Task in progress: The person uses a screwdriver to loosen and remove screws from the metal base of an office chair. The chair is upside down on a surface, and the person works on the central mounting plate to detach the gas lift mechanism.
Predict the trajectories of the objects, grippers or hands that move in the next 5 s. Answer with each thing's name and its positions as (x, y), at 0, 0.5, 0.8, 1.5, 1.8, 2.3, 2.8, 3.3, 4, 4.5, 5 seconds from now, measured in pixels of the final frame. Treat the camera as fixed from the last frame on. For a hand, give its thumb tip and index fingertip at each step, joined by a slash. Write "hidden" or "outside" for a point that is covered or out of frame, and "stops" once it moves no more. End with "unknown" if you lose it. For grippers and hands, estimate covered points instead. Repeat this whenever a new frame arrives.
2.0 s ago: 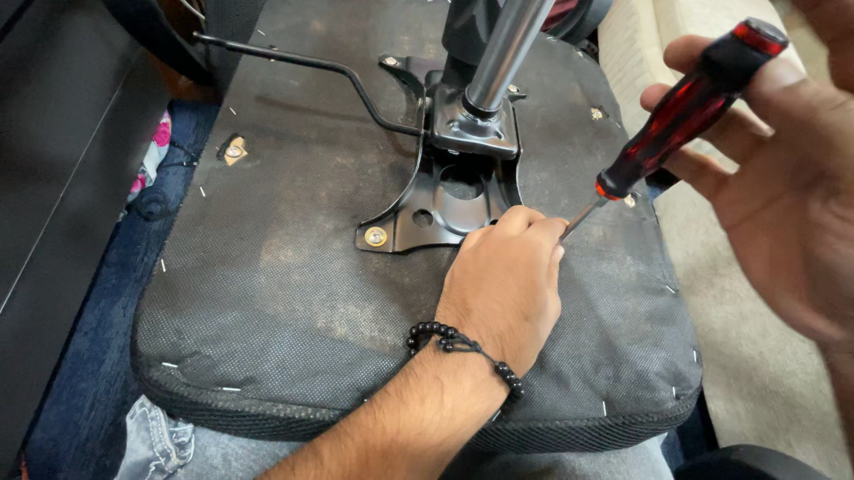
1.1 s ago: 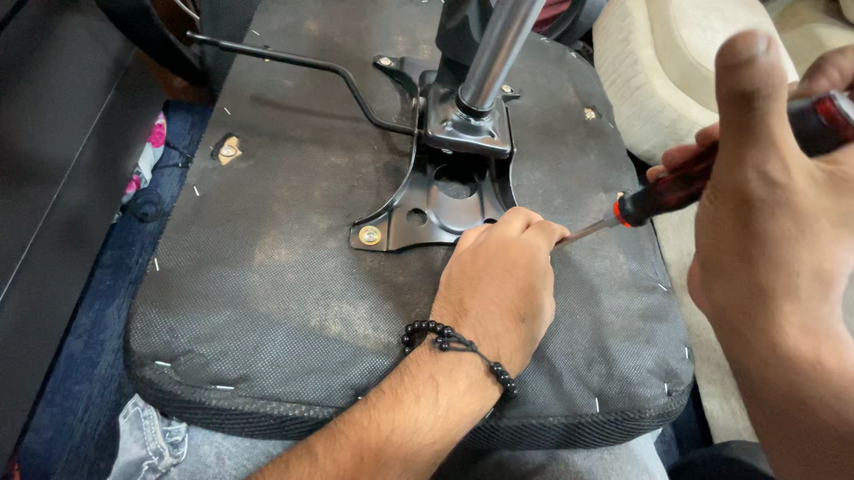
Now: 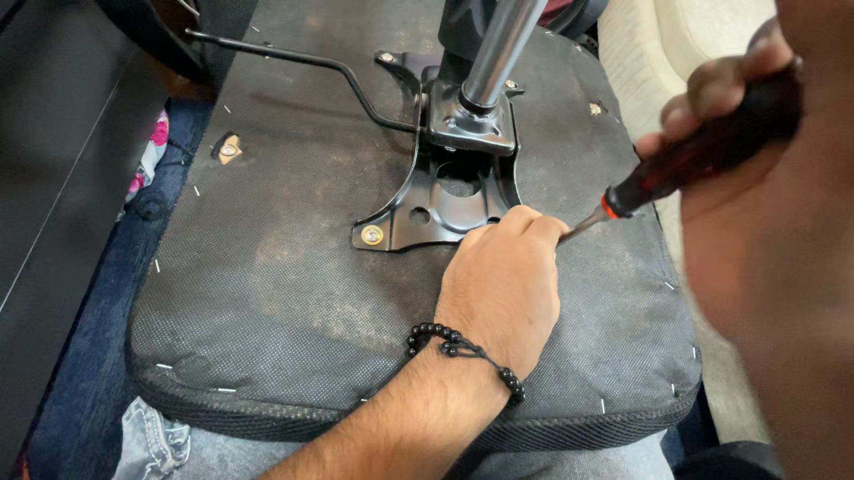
red and black screwdriver: (678, 163) (672, 145) (660, 132) (666, 174) (660, 131) (685, 160) (729, 156) (666, 138) (690, 158) (688, 156) (688, 163)
left hand: (546, 257)/(560, 235) (554, 258)/(561, 235) (553, 261)/(559, 226) (562, 260)/(560, 239) (562, 258)/(557, 233) (562, 254)/(559, 239) (601, 268)/(603, 220) (593, 228)/(580, 218) (576, 256)/(569, 238) (587, 234)/(581, 230) (589, 242)/(562, 234)
right hand: (817, 59)/(760, 115) (820, 53)/(741, 107) (799, 43)/(725, 75) (812, 56)/(759, 117) (808, 39)/(736, 81) (774, 65)/(792, 70) (842, 81)/(740, 136) (853, 115)/(713, 106) (790, 104)/(787, 71) outside/(714, 138) (831, 143)/(655, 185)

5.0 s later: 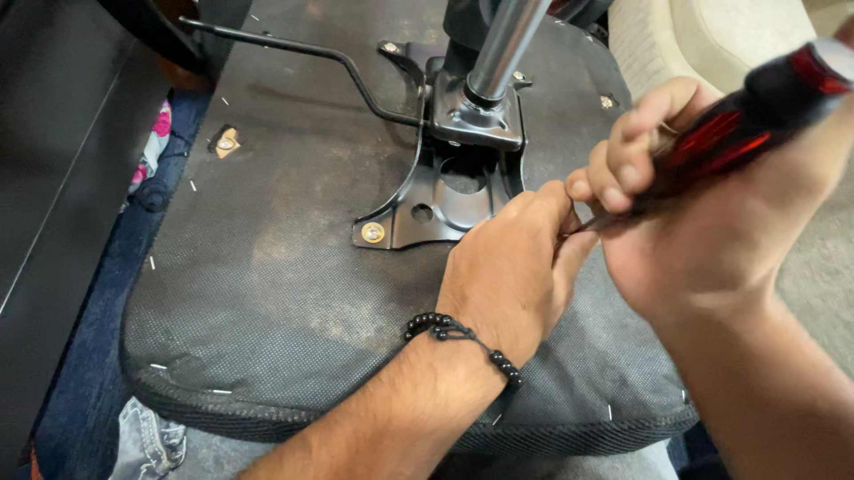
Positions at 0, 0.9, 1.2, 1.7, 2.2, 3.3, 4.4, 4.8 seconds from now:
red and black screwdriver: (701, 151) (698, 142) (693, 131) (703, 125) (728, 166) (698, 131) (715, 137) (729, 154)
left hand: (593, 235)/(565, 226) (591, 235)/(568, 237) (589, 233)/(573, 223) (588, 234)/(582, 225) (600, 243)/(592, 225) (592, 234)/(579, 230) (587, 241)/(564, 232) (587, 240)/(567, 235)
right hand: outside/(665, 175) (654, 167)/(694, 140) (685, 162)/(693, 121) (686, 149)/(695, 136) (656, 153)/(697, 128) (676, 167)/(688, 145) (704, 145)/(676, 130) (687, 160)/(702, 142)

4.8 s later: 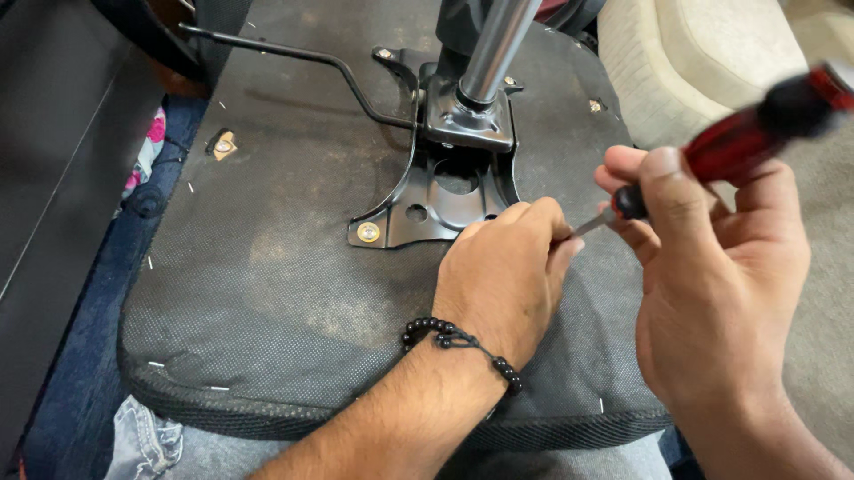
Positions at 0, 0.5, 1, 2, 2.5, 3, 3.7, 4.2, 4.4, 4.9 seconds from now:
red and black screwdriver: (710, 157) (682, 136) (720, 209) (705, 206) (664, 124) (691, 145) (657, 128) (664, 124) (667, 125) (683, 133)
right hand: (671, 163)/(685, 146) (673, 165)/(671, 143) (652, 172)/(621, 175) (626, 156)/(618, 220) (614, 169)/(597, 159) (604, 171)/(604, 165) (603, 189)/(590, 157) (621, 174)/(623, 159) (637, 176)/(612, 157) (641, 175)/(654, 145)

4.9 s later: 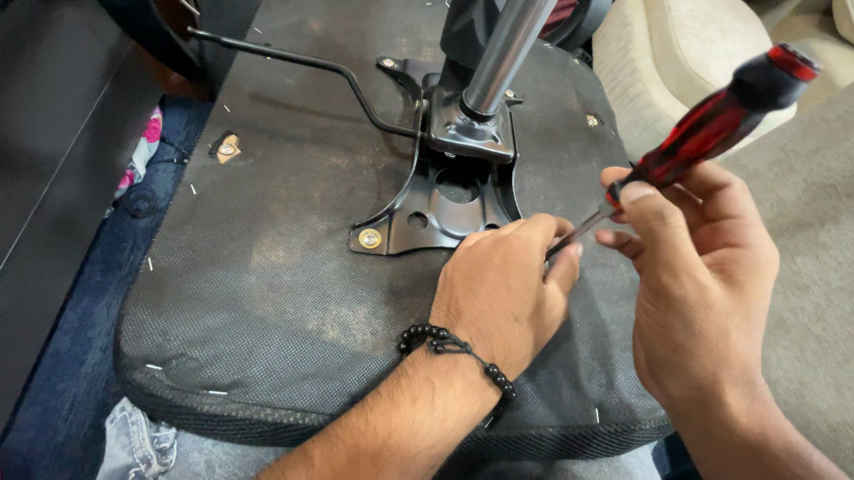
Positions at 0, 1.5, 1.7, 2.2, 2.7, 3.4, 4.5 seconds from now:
red and black screwdriver: (681, 151) (633, 199) (650, 200) (650, 183) (664, 145) (665, 139) (676, 153)
left hand: (577, 256)/(566, 242) (558, 262)/(562, 259) (562, 259)/(567, 256) (566, 255)/(558, 257) (552, 261)/(564, 229) (566, 254)/(565, 228) (567, 253)/(562, 242)
right hand: (640, 189)/(653, 161) (641, 229)/(647, 183) (608, 218)/(650, 171) (594, 205)/(621, 172) (645, 169)/(688, 128) (650, 168)/(710, 118) (745, 151)/(717, 133)

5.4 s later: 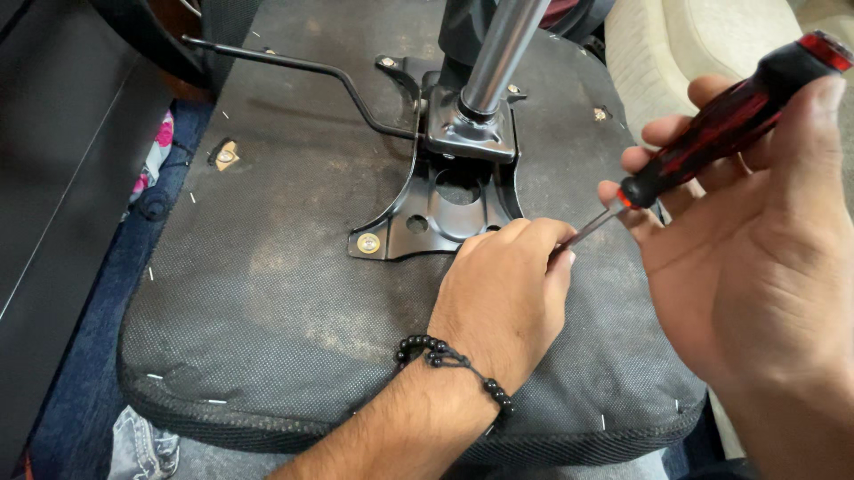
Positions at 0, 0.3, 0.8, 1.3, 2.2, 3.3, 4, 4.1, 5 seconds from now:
red and black screwdriver: (697, 144) (702, 156) (679, 161) (652, 143) (702, 159) (650, 150) (679, 152) (667, 151) (663, 155)
right hand: (839, 135)/(700, 133) outside/(704, 161) outside/(698, 166) (809, 90)/(710, 102) outside/(769, 82) (751, 85)/(724, 60) (806, 94)/(758, 60) (760, 94)/(750, 60) (746, 85)/(738, 71)

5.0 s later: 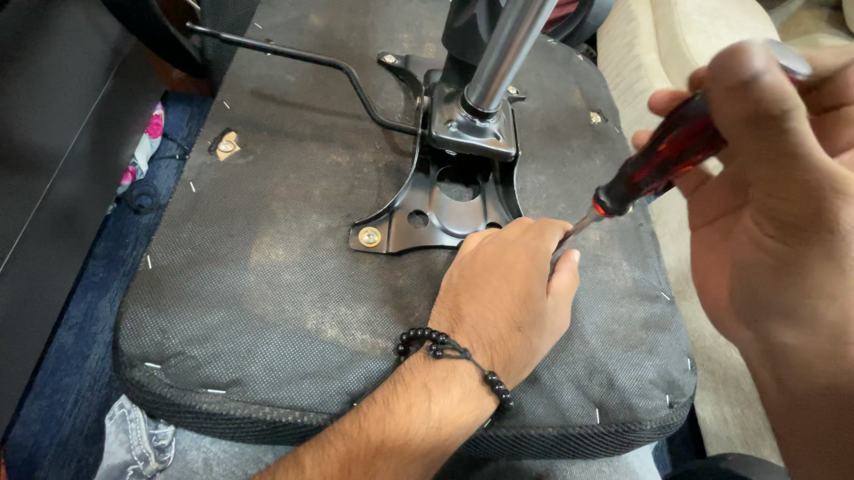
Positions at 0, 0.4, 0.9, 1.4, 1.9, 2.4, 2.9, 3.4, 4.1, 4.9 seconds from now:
red and black screwdriver: (667, 153) (699, 167) (697, 179) (672, 138) (725, 171) (678, 146) (702, 189) (675, 152) (671, 148) (704, 164)
right hand: (751, 85)/(742, 73) (816, 76)/(746, 83) (720, 94)/(725, 110) (646, 127)/(663, 99) (674, 115)/(660, 179) (629, 183)/(651, 135) (583, 189)/(615, 204) (632, 217)/(607, 172) (620, 218)/(611, 195) (623, 208)/(613, 184)

